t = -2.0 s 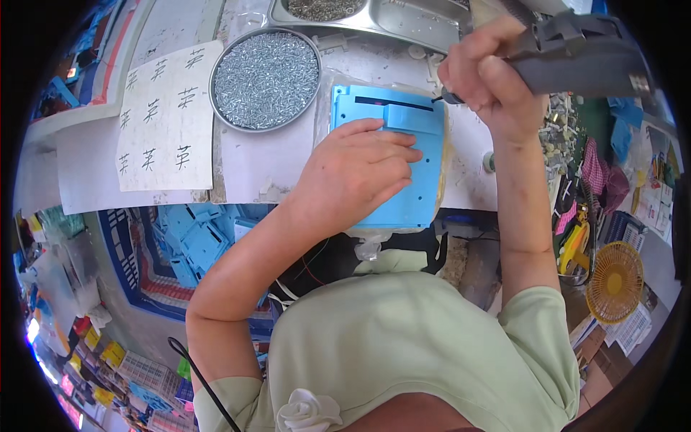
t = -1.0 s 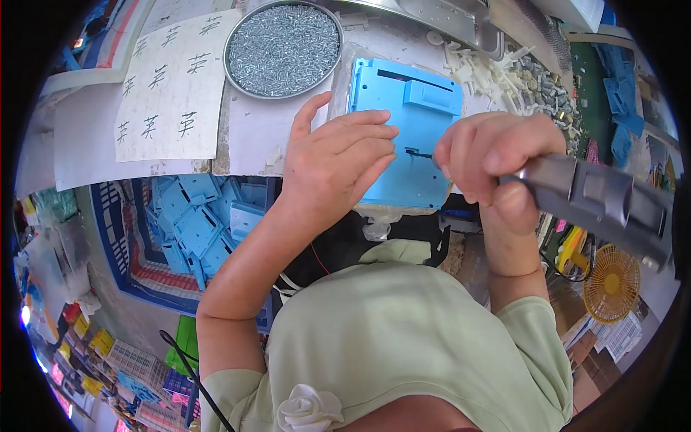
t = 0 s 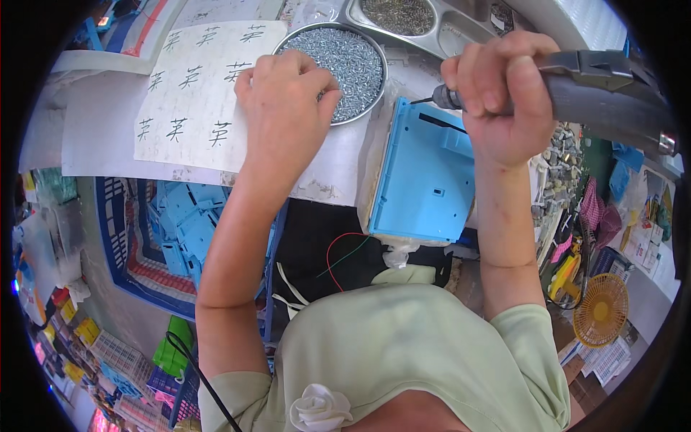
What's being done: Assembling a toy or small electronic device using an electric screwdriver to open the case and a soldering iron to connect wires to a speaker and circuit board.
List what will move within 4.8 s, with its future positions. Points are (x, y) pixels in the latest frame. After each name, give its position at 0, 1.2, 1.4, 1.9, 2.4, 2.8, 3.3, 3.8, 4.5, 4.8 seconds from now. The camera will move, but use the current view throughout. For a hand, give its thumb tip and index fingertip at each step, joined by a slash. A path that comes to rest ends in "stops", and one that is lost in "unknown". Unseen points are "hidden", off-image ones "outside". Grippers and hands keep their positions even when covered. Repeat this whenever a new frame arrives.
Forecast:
gray electric screwdriver: (572, 89) (596, 187) (586, 202) (520, 250) (517, 263) (522, 311) (484, 317) (487, 319) (593, 220) (585, 263)
left hand: (332, 92)/(327, 87) (391, 159)/(393, 151) (392, 168)/(388, 160) (333, 86)/(323, 82) (359, 166)/(351, 158) (374, 215)/(373, 209) (361, 216)/(401, 193) (374, 214)/(400, 188) (419, 195)/(446, 181) (437, 169)/(458, 148)
right hand: (533, 71)/(505, 47) (593, 206)/(561, 146) (579, 234)/(541, 170) (445, 250)/(443, 198) (439, 273)/(444, 214) (488, 347)/(468, 274) (409, 307)/(428, 268) (410, 299)/(430, 264) (558, 199)/(546, 192) (535, 243)/(542, 222)

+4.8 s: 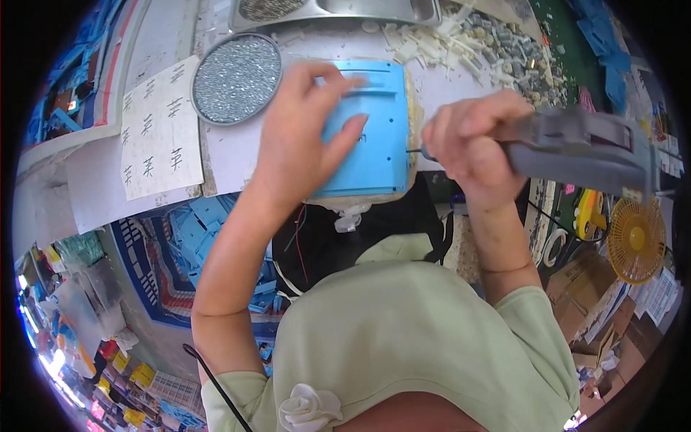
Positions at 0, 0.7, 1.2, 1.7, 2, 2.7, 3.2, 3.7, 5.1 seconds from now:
gray electric screwdriver: (551, 146) (562, 60) (542, 11) hidden hidden hidden hidden hidden hidden
closed blue plastic toy case: (354, 130) (231, 281) hidden hidden hidden hidden hidden hidden hidden
open blue toy case with circuit board: hidden hidden (81, 77) (114, 44) (103, 29) (345, 134) (350, 130) (344, 130) (355, 127)
left hand: (354, 119)/(361, 89) (225, 276)/(229, 274) (124, 32)/(107, 35) (124, 53)/(123, 50) (111, 64)/(107, 51) (281, 174)/(295, 156) (333, 194)/(322, 148) (357, 195)/(362, 159) (324, 209)/(324, 197)
right hand: (463, 146)/(468, 118) (573, 48)/(542, 14) (499, 6)/outside (525, 47)/(581, 30) (461, 73)/(466, 28) (387, 101)/(394, 64) (402, 105)/(405, 86) (401, 155)/(403, 151) outside

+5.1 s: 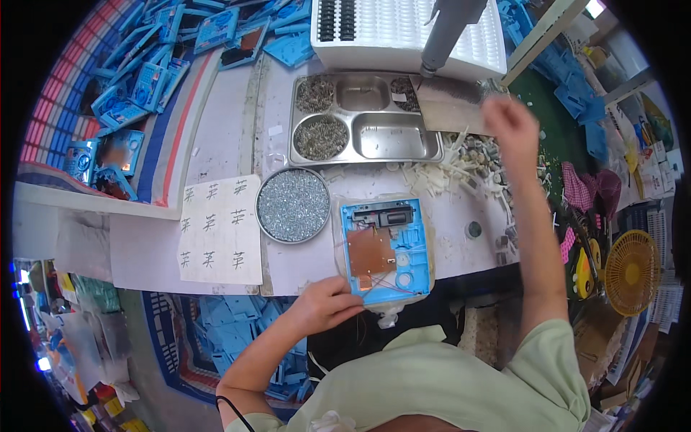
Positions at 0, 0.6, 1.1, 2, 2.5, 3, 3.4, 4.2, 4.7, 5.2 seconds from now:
open blue toy case with circuit board: (384, 251) (395, 249) (398, 244) (392, 247) stops
white plastic lever piece: hidden hidden hidden hidden hidden (441, 279) (435, 286) (451, 254) (422, 255) (418, 254)
left hand: (359, 311)/(360, 301) (367, 308)/(368, 299) (368, 302)/(368, 294) (362, 292)/(361, 279) (391, 127)/(386, 122) (390, 273)/(391, 262) (407, 280)/(405, 276) (402, 249)/(400, 246) (391, 247)/(388, 245) (387, 248)/(386, 247)
right hand: (477, 114)/(476, 110) outside (478, 147)/(477, 144) (448, 184)/(451, 180) (448, 185)/(456, 176) (444, 290)/(445, 270) (441, 292)/(442, 275) (453, 264)/(455, 247) (433, 261)/(429, 249) (425, 262)/(420, 247)

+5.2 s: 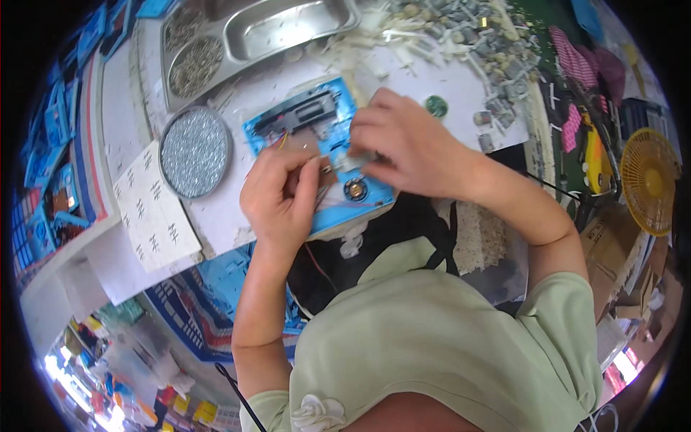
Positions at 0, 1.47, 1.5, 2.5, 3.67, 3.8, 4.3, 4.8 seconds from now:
small silver motor: hidden (489, 69) (488, 71) (449, 101) (372, 179) (371, 190) (381, 214) (376, 198)
left hand: (313, 162)/(309, 161) (425, 11)/(429, 7) outside (412, 81)/(416, 68) (361, 200)/(345, 180) (356, 201)/(352, 193) (348, 212)/(344, 207) (358, 211)/(350, 202)
right hand: (375, 164)/(361, 146) (496, 85)/(475, 56) (497, 86)/(473, 56) (453, 115)/(439, 91) (379, 190)/(367, 146) (377, 199)/(363, 152) (387, 214)/(373, 204) (395, 204)/(382, 198)

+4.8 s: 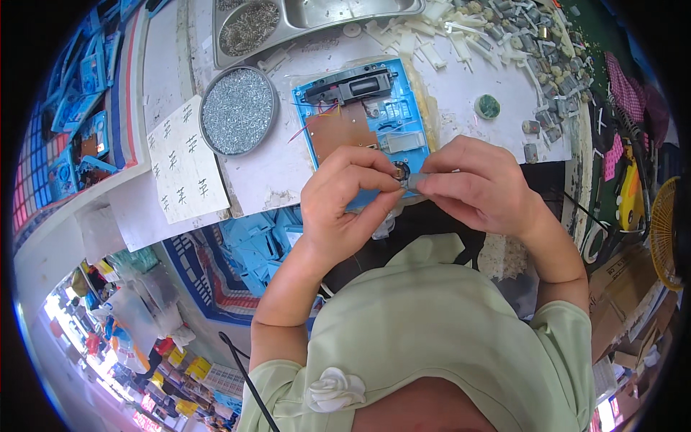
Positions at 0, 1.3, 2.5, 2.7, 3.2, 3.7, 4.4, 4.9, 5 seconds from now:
small silver motor: (418, 184) (401, 109) stops
black-handled soldering iron: hidden hidden (637, 153) (646, 216) (498, 177) (490, 175) stops
left hand: (397, 194)/(391, 183) (354, 135)/(355, 119) (391, 115)/(392, 107) (387, 120)/(389, 109) (393, 125)/(395, 113) (390, 125)/(393, 114) (388, 124)/(393, 112) unknown
right hand: (434, 193)/(424, 184) (417, 114)/(413, 98) (653, 178)/(646, 157) (650, 236)/(649, 208) (484, 179)/(491, 152) (471, 174)/(477, 149) stops

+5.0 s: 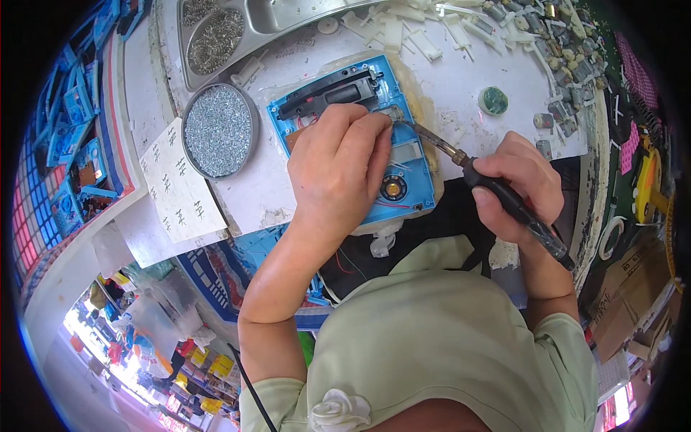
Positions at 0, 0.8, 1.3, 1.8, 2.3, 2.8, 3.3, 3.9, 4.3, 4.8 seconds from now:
black-handled soldering iron: (497, 188) (500, 180) (498, 171) (492, 170) (488, 177) (494, 175) (496, 173) (498, 172) (507, 171) (505, 170)
left hand: (378, 130)/(382, 119) (380, 129)/(382, 111) (380, 123)/(382, 114) (377, 122)/(378, 113) (380, 124)/(379, 118) (376, 122)/(378, 116) (376, 123)/(379, 110) (309, 148)/(321, 125) (301, 160)/(327, 141) (341, 125)/(347, 116)
right hand: (474, 186)/(481, 160) (479, 179)/(486, 152) (474, 169)/(480, 142) (468, 168)/(473, 142) (463, 169)/(468, 148) (470, 168)/(475, 145) (471, 167)/(478, 143) (477, 165)/(484, 137) (487, 165)/(495, 134) (483, 166)/(491, 134)

